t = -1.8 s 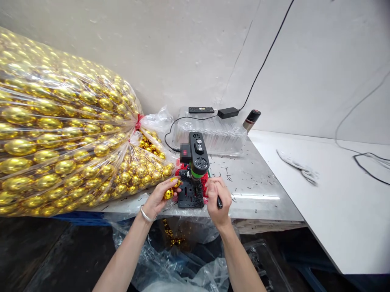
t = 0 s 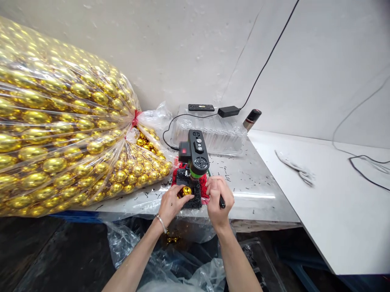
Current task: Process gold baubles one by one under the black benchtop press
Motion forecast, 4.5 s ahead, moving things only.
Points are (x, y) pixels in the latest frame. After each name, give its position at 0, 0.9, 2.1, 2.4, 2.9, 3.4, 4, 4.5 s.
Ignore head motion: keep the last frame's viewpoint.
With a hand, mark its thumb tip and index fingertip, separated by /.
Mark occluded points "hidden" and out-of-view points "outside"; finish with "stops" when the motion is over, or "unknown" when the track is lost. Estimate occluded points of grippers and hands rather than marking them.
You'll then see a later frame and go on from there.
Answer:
black press lever handle: (222, 202) (218, 206) (216, 207) (216, 208) (211, 210) (208, 210) (220, 203) (217, 205)
gold bauble: hidden (177, 213) (188, 187) (190, 187) (190, 187) (191, 187) (190, 232) hidden
left hand: (193, 196)/(188, 188) (185, 215)/(182, 206) (192, 191)/(189, 181) (193, 191)/(191, 185) (192, 190)/(191, 184) (192, 191)/(190, 184) (183, 206)/(183, 194) (157, 156)/(155, 152)
right hand: (214, 185)/(208, 197) (211, 189)/(205, 200) (210, 192)/(204, 202) (210, 192)/(204, 202) (208, 199)/(200, 201) (206, 199)/(199, 204) (213, 187)/(208, 198) (211, 189)/(206, 200)

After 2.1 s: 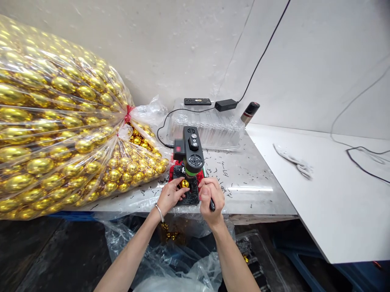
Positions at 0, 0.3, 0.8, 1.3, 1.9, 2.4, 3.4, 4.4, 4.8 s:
black press lever handle: (211, 204) (212, 205) (207, 207) (204, 207) (216, 201) (213, 203) (213, 203) (217, 198) (209, 207)
gold bauble: (185, 184) (187, 184) (187, 184) (188, 184) (186, 229) hidden hidden hidden hidden
gold bauble: hidden hidden hidden hidden hidden hidden (175, 184) (186, 184) (187, 185)
left hand: (189, 188)/(186, 178) (190, 188)/(188, 181) (189, 187)/(188, 180) (189, 188)/(187, 181) (179, 204)/(179, 192) (153, 154)/(151, 149) (174, 179)/(178, 182) (188, 187)/(186, 179) (188, 188)/(187, 180)
right hand: (206, 189)/(200, 200) (205, 189)/(200, 199) (204, 196)/(196, 199) (202, 196)/(195, 201) (209, 184)/(203, 195) (207, 186)/(201, 197) (206, 187)/(201, 197) (209, 182)/(203, 192) (204, 193)/(198, 200)

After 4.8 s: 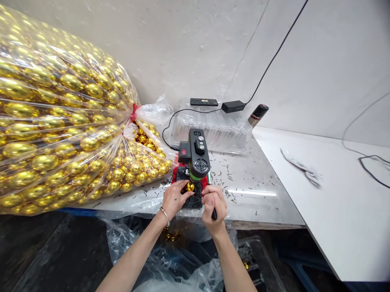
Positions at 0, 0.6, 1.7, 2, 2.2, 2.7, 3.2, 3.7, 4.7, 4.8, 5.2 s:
black press lever handle: (214, 213) (208, 212) (220, 209) (219, 210) (218, 211) (211, 213) (210, 213) (221, 208) (217, 210) stops
gold bauble: hidden hidden (176, 196) (184, 183) (187, 185) (190, 187) (190, 187) (185, 234) hidden hidden hidden
left hand: (191, 190)/(190, 182) (191, 191)/(190, 182) (178, 193)/(181, 189) (188, 184)/(185, 178) (190, 187)/(186, 179) (191, 190)/(190, 182) (192, 190)/(191, 182) (188, 220)/(186, 204) unknown
right hand: (209, 198)/(202, 205) (206, 200)/(199, 205) (212, 191)/(207, 203) (211, 192)/(206, 202) (211, 193)/(205, 202) (208, 200)/(201, 204) (207, 200)/(200, 205) (214, 190)/(208, 203) stops

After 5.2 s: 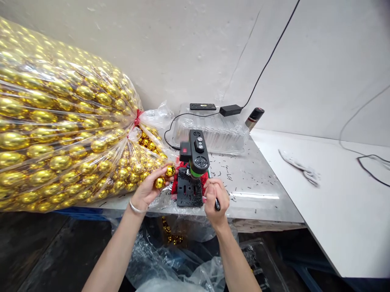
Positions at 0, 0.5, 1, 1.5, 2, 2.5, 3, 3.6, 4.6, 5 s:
black press lever handle: (217, 204) (219, 203) (222, 198) (222, 199) (211, 208) (216, 206) (220, 201) (219, 202) (221, 200) (219, 204)
gold bauble: (171, 171) (178, 185) (183, 186) (191, 187) (192, 187) (191, 187) (187, 230) hidden hidden hidden
gold bauble: (160, 183) (170, 195) (175, 197) hidden hidden hidden (170, 242) (181, 196) (190, 186) (191, 186)
left hand: (169, 170)/(172, 166) (176, 182)/(179, 182) (186, 185)/(183, 181) (193, 189)/(191, 182) (193, 189)/(192, 183) (193, 189)/(192, 182) (181, 221)/(182, 227) (187, 199)/(184, 192) (192, 189)/(191, 182) (193, 189)/(192, 181)
right hand: (211, 188)/(206, 199) (212, 187)/(207, 198) (214, 181)/(209, 194) (214, 183)/(208, 194) (208, 197)/(200, 200) (212, 190)/(205, 199) (213, 185)/(208, 198) (212, 186)/(208, 198) (213, 185)/(208, 195) (212, 188)/(206, 197)

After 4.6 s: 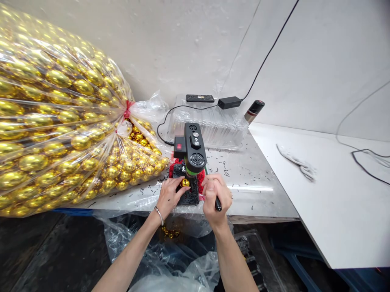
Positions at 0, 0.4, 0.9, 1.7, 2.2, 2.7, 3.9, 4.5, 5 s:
black press lever handle: (218, 203) (216, 206) (207, 210) (218, 202) (215, 204) (216, 204) (217, 203) (216, 204) (215, 206)
gold bauble: (185, 183) (186, 183) (187, 184) (182, 210) hidden hidden hidden hidden hidden
gold bauble: hidden hidden hidden hidden hidden hidden (167, 174) (182, 182) (187, 184)
left hand: (188, 187)/(187, 179) (189, 186)/(188, 178) (189, 187)/(188, 180) (186, 214)/(183, 198) (161, 154)/(157, 153) (163, 160)/(162, 155) (166, 173)/(168, 169) (185, 185)/(182, 177) (189, 188)/(187, 178)
right hand: (210, 185)/(204, 197) (208, 189)/(202, 199) (204, 197)/(196, 200) (211, 182)/(205, 196) (209, 185)/(203, 198) (209, 186)/(203, 198) (209, 185)/(203, 198) (209, 186)/(203, 198) (208, 190)/(201, 200)

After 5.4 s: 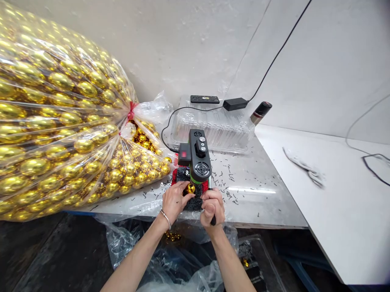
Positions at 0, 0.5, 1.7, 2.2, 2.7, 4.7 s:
black press lever handle: (213, 219) (213, 219) (222, 216) (222, 217) (214, 219) (221, 215)
gold bauble: hidden hidden (181, 191) (188, 187) (191, 188) hidden
left hand: (193, 193)/(191, 183) (193, 192)/(191, 182) (183, 187)/(183, 183) (193, 191)/(190, 182) (196, 192)/(193, 185) (173, 150)/(168, 153)
right hand: (210, 205)/(201, 207) (211, 202)/(203, 209) (215, 196)/(209, 210) (213, 198)/(207, 208) (210, 204)/(202, 208) (214, 195)/(209, 208)

